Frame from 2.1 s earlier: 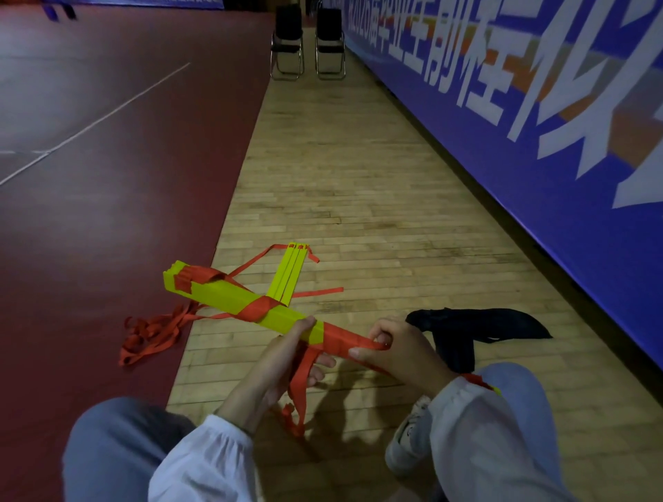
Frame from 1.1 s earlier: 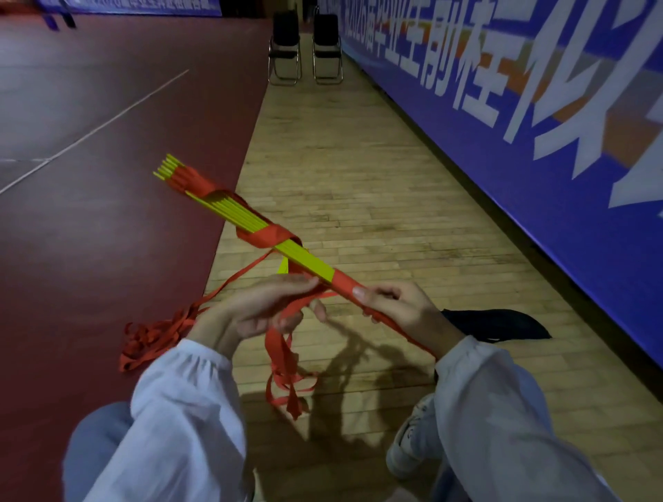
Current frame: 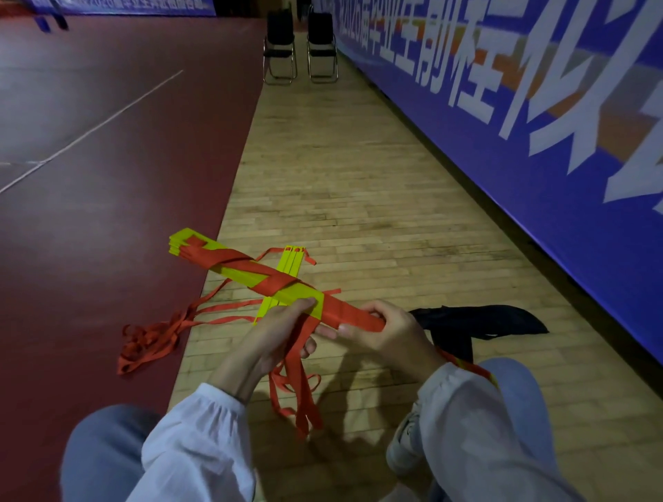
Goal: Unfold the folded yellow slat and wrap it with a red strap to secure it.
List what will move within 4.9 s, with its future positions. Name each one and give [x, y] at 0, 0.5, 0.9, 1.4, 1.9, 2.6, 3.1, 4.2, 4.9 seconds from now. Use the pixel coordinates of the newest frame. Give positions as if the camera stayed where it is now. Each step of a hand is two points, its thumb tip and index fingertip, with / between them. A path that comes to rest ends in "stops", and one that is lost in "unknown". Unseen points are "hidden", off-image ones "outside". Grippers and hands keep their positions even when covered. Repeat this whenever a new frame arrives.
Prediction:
bundle of yellow slats with red strap: [334, 311] [331, 317] [330, 318] [330, 323] [340, 321] [337, 318] [340, 312] [332, 327] [338, 320]
left hand: [317, 299]/[330, 323] [318, 299]/[336, 334] [316, 292]/[334, 327] [312, 301]/[331, 331] [287, 280]/[332, 335] [314, 305]/[333, 323] [313, 306]/[334, 327] [306, 303]/[327, 330] [309, 296]/[326, 340]
right hand: [341, 323]/[353, 319] [343, 325]/[355, 320] [337, 327]/[357, 321] [335, 311]/[338, 338] [342, 314]/[359, 333] [350, 306]/[356, 324] [347, 304]/[364, 326] [336, 317]/[352, 344] [344, 319]/[360, 340]

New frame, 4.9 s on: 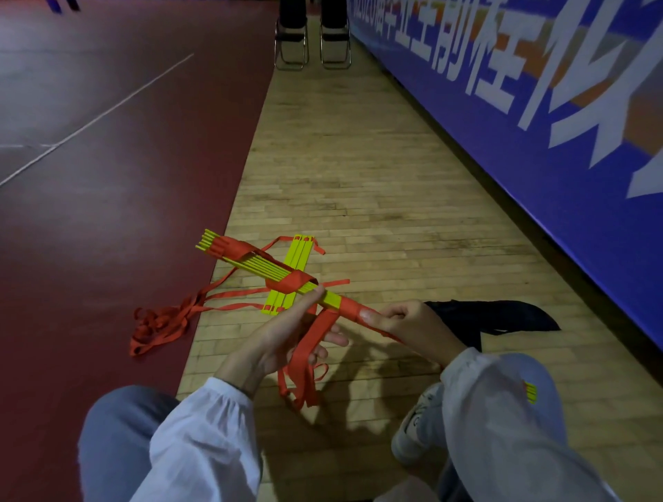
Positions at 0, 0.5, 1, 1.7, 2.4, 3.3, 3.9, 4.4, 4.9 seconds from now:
bundle of yellow slats with red strap: [354, 311] [350, 315] [348, 324] [360, 321] [363, 330] [367, 328] [367, 335] [360, 328] [366, 326]
left hand: [326, 285]/[341, 330] [322, 293]/[333, 311] [322, 307]/[335, 332] [315, 289]/[342, 330] [326, 298]/[343, 329] [327, 302]/[342, 332] [323, 315]/[337, 331] [316, 303]/[338, 334] [315, 299]/[339, 337]
right hand: [361, 310]/[376, 331] [348, 326]/[369, 313] [355, 322]/[368, 342] [356, 324]/[375, 321] [362, 315]/[368, 338] [353, 327]/[370, 325] [359, 319]/[366, 342] [355, 319]/[364, 319] [356, 325]/[373, 316]

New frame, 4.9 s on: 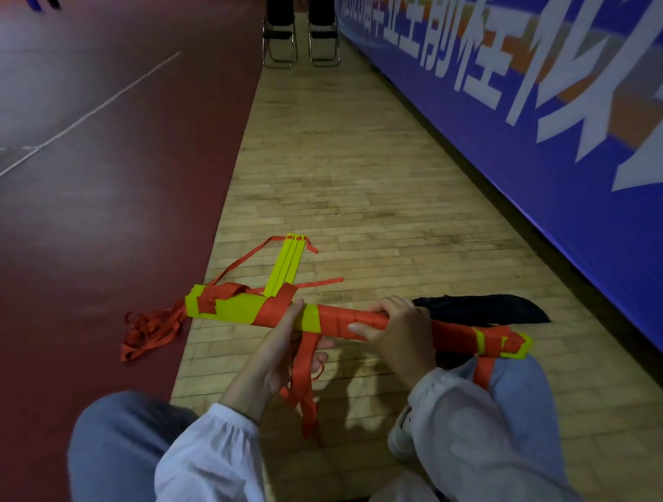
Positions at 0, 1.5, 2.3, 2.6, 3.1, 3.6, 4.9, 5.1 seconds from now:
left hand: [306, 299]/[331, 336] [311, 308]/[334, 331] [308, 308]/[341, 342] [306, 302]/[341, 338] [305, 300]/[329, 329] [303, 304]/[331, 332] [308, 317]/[334, 347] [309, 315]/[335, 349]
right hand: [348, 324]/[365, 314] [345, 335]/[360, 322] [350, 324]/[360, 324] [352, 322]/[362, 317] [345, 332]/[367, 322] [341, 317]/[368, 341] [348, 315]/[356, 331] [344, 320]/[359, 334]

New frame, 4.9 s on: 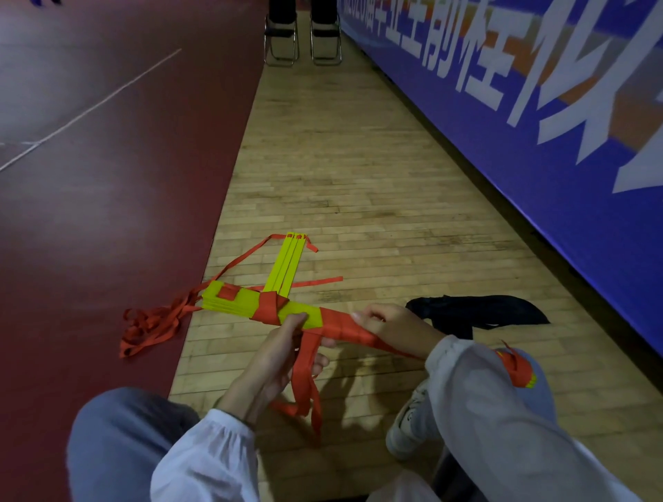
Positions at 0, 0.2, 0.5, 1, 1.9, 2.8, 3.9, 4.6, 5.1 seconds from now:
bundle of yellow slats with red strap: [367, 333] [366, 331] [370, 326] [375, 320] [375, 336] [379, 329] [382, 334] [385, 338] [385, 342]
left hand: [309, 315]/[335, 345] [310, 313]/[336, 347] [314, 310]/[334, 344] [314, 289]/[332, 330] [316, 304]/[334, 343] [316, 298]/[331, 329] [302, 293]/[333, 327] [318, 307]/[330, 339] [318, 314]/[330, 342]
right hand: [349, 314]/[356, 329] [344, 318]/[359, 333] [349, 318]/[358, 314] [351, 312]/[365, 307] [347, 313]/[362, 345] [347, 329]/[364, 317] [351, 319]/[360, 319] [348, 332]/[368, 326] [347, 317]/[371, 345]

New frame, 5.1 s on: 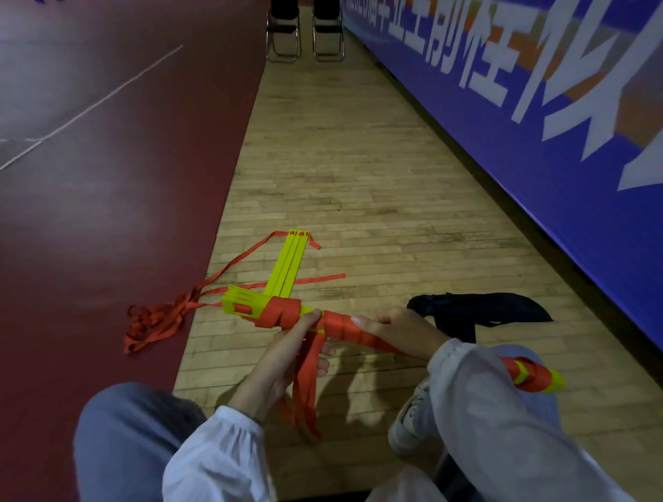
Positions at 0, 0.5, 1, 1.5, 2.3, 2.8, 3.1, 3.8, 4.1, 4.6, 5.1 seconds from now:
left hand: [322, 310]/[334, 338] [311, 295]/[330, 341] [316, 301]/[329, 331] [314, 319]/[325, 340] [313, 295]/[330, 333] [322, 301]/[329, 318] [319, 304]/[328, 328] [309, 290]/[332, 332] [320, 306]/[329, 324] [320, 313]/[329, 325] [310, 288]/[334, 332]
right hand: [350, 314]/[374, 341] [353, 317]/[369, 326] [354, 320]/[372, 323] [357, 313]/[373, 337] [357, 322]/[379, 326] [358, 314]/[371, 332] [355, 316]/[377, 350] [352, 323]/[366, 320] [349, 330]/[368, 323] [354, 320]/[371, 340] [358, 316]/[373, 317]

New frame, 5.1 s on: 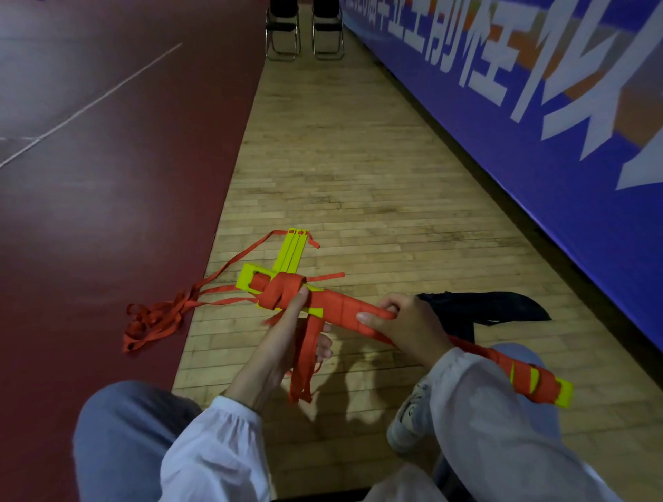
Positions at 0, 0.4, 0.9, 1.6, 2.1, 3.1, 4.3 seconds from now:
left hand: [310, 286]/[334, 330] [311, 287]/[330, 327] [314, 302]/[326, 334] [274, 282]/[320, 334] [308, 303]/[319, 319] [295, 287]/[321, 333] [298, 294]/[320, 319]
right hand: [358, 314]/[372, 315] [355, 326]/[376, 319] [356, 308]/[372, 329] [354, 310]/[372, 334] [352, 328]/[368, 332] [354, 325]/[374, 324] [354, 305]/[378, 341]

